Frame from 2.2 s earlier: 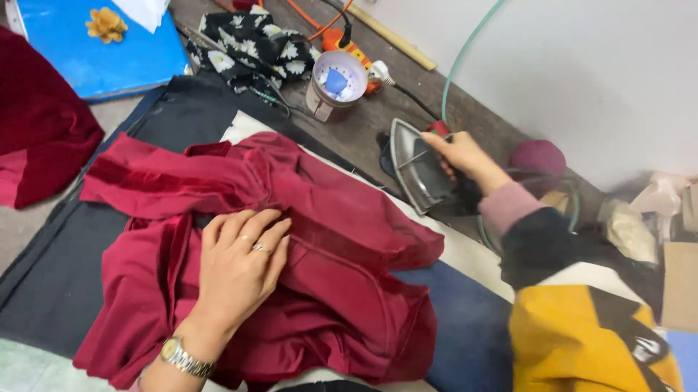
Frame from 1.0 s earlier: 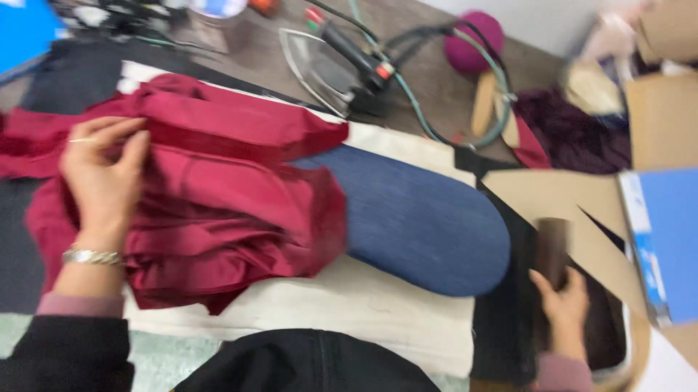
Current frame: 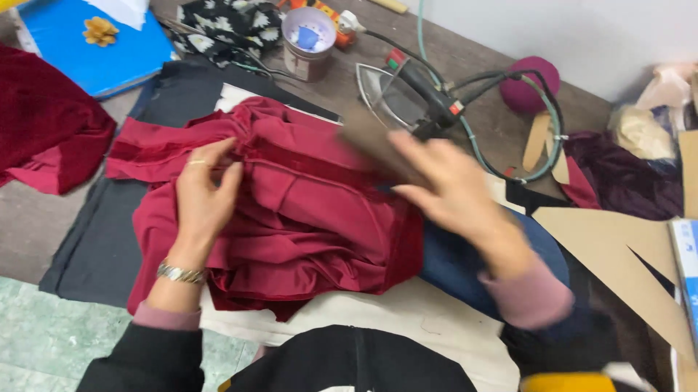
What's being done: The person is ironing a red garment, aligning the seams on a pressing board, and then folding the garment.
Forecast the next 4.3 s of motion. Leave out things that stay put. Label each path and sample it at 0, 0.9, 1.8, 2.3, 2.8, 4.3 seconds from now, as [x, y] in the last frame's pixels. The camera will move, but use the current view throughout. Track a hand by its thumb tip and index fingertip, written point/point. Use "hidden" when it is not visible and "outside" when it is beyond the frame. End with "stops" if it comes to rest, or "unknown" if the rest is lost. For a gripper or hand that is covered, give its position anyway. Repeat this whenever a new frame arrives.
red garment: [284, 207] [284, 207] [273, 206] [207, 177] [216, 197] [164, 178]
wooden tailor's clapper block: [409, 161] [566, 326] stops
left hand: [234, 166]/[232, 139] [245, 175]/[217, 138] [137, 112]/[125, 121] unknown
right hand: [400, 191]/[397, 139] [609, 265]/[607, 271] [408, 247]/[386, 229] [402, 76]/[380, 74] [249, 148]/[254, 129] [403, 245]/[399, 241]

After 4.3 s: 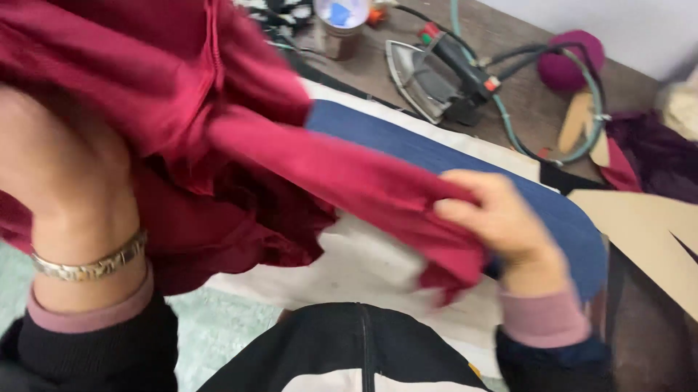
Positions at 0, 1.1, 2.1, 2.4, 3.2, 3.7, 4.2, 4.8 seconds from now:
red garment: [207, 142] [339, 187] [332, 172] [367, 191] [372, 182] [372, 182] [347, 183] [351, 175]
left hand: [36, 80]/[8, 88] [329, 185]/[331, 176] [328, 96]/[295, 115] [367, 104]/[332, 116] [493, 262]/[518, 222] [420, 184]/[433, 156] [366, 142]/[353, 137] [368, 138]/[350, 130]
right hand: [435, 209]/[431, 206] [581, 239]/[580, 239] [619, 236]/[620, 241] [607, 233]/[604, 242] [535, 236]/[532, 206] [622, 253]/[630, 226] [541, 246]/[547, 218] [547, 124]/[546, 102]

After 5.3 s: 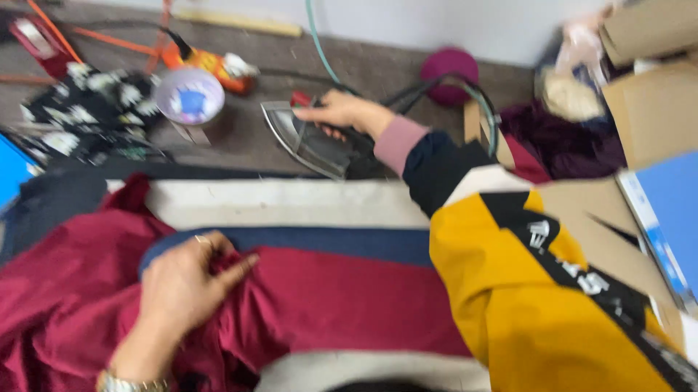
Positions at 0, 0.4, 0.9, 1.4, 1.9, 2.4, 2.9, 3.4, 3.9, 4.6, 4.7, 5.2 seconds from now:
red garment: [240, 305] [259, 313] [231, 332] [190, 360] [203, 351] [218, 333] [220, 323] [227, 312] [236, 314] [240, 378] outside [246, 339]
steam iron: [322, 139] [383, 201] [486, 305] [399, 292] [335, 280] [507, 284] [379, 151] [329, 138] stops
left hand: [255, 263]/[230, 264] [253, 252]/[222, 260] [251, 257]/[222, 260] [241, 257]/[215, 249] [213, 222]/[202, 227] [207, 219]/[189, 235] [203, 225]/[200, 236] [209, 221]/[197, 230] [215, 211]/[196, 232] [175, 310]/[172, 281] [83, 272]/[73, 260] [230, 378]/[226, 335]

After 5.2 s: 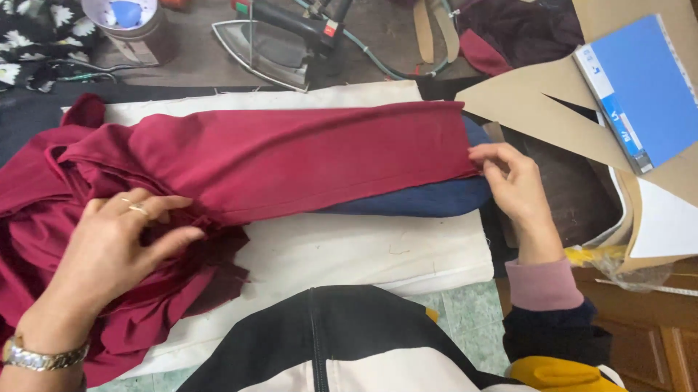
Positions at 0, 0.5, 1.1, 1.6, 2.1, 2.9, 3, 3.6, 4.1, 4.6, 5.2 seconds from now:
red garment: [196, 185] [194, 198] [196, 176] [207, 179] [174, 196] [208, 173] [211, 172] [162, 193] [169, 194] [150, 184] [123, 190]
left hand: [196, 235]/[187, 201] [143, 157]/[89, 127] [75, 113]/[75, 113] [102, 126]/[88, 109] [164, 160]/[138, 139] [166, 159]/[144, 138] [166, 159]/[144, 138] [93, 157]/[108, 138] [155, 176]/[138, 159] [72, 130]/[70, 131] [50, 160]/[53, 155]
right hand: [487, 164]/[471, 156] [466, 143]/[468, 141] [460, 150]/[464, 152] [459, 137]/[460, 138] [447, 132]/[453, 134] [445, 131]/[449, 134] [447, 127]/[452, 129] [454, 136]/[460, 125] [442, 142]/[443, 131] [520, 79]/[516, 85] [565, 64]/[565, 60]

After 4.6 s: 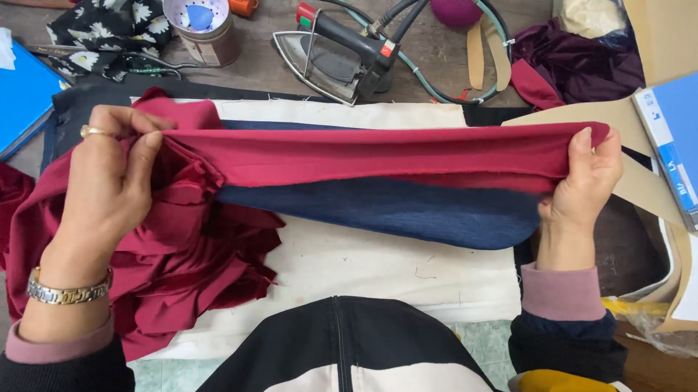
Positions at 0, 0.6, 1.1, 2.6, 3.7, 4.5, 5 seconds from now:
red garment: [213, 191] [196, 198] [185, 221] [203, 187] [254, 184] stops
left hand: [152, 132]/[150, 133] [128, 158]/[132, 153] [94, 144]/[114, 120] [274, 202]/[299, 176] [435, 231]/[459, 213] [445, 226]/[473, 201] [463, 203]/[471, 180]
right hand: [586, 128]/[580, 132] [644, 122]/[642, 118] [528, 168]/[528, 169] [499, 197]/[502, 173] [492, 189]/[517, 165] [491, 187]/[493, 180] [493, 193]/[495, 180]

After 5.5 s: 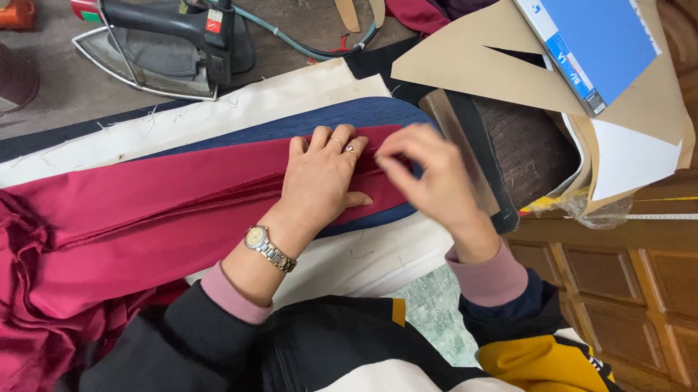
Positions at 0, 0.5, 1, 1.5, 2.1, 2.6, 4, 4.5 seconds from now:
red garment: [142, 234] [137, 235] [139, 232] [108, 259] stops
steam iron: [158, 49] [158, 49] [158, 49] [158, 49] [144, 43] [193, 21] [373, 209] [296, 218]
left hand: [362, 205]/[361, 143] [363, 204]/[362, 139] [341, 215]/[330, 177] [351, 214]/[339, 172] [358, 212]/[340, 171] [353, 204]/[339, 162] [236, 248]/[220, 209] [155, 242]/[131, 210]
right hand: [380, 159]/[376, 155] [370, 180]/[364, 178] [374, 183]/[365, 181] [386, 154]/[373, 149] [104, 23]/[137, 26] outside/[203, 0] [365, 202]/[394, 203] [273, 214]/[311, 208]

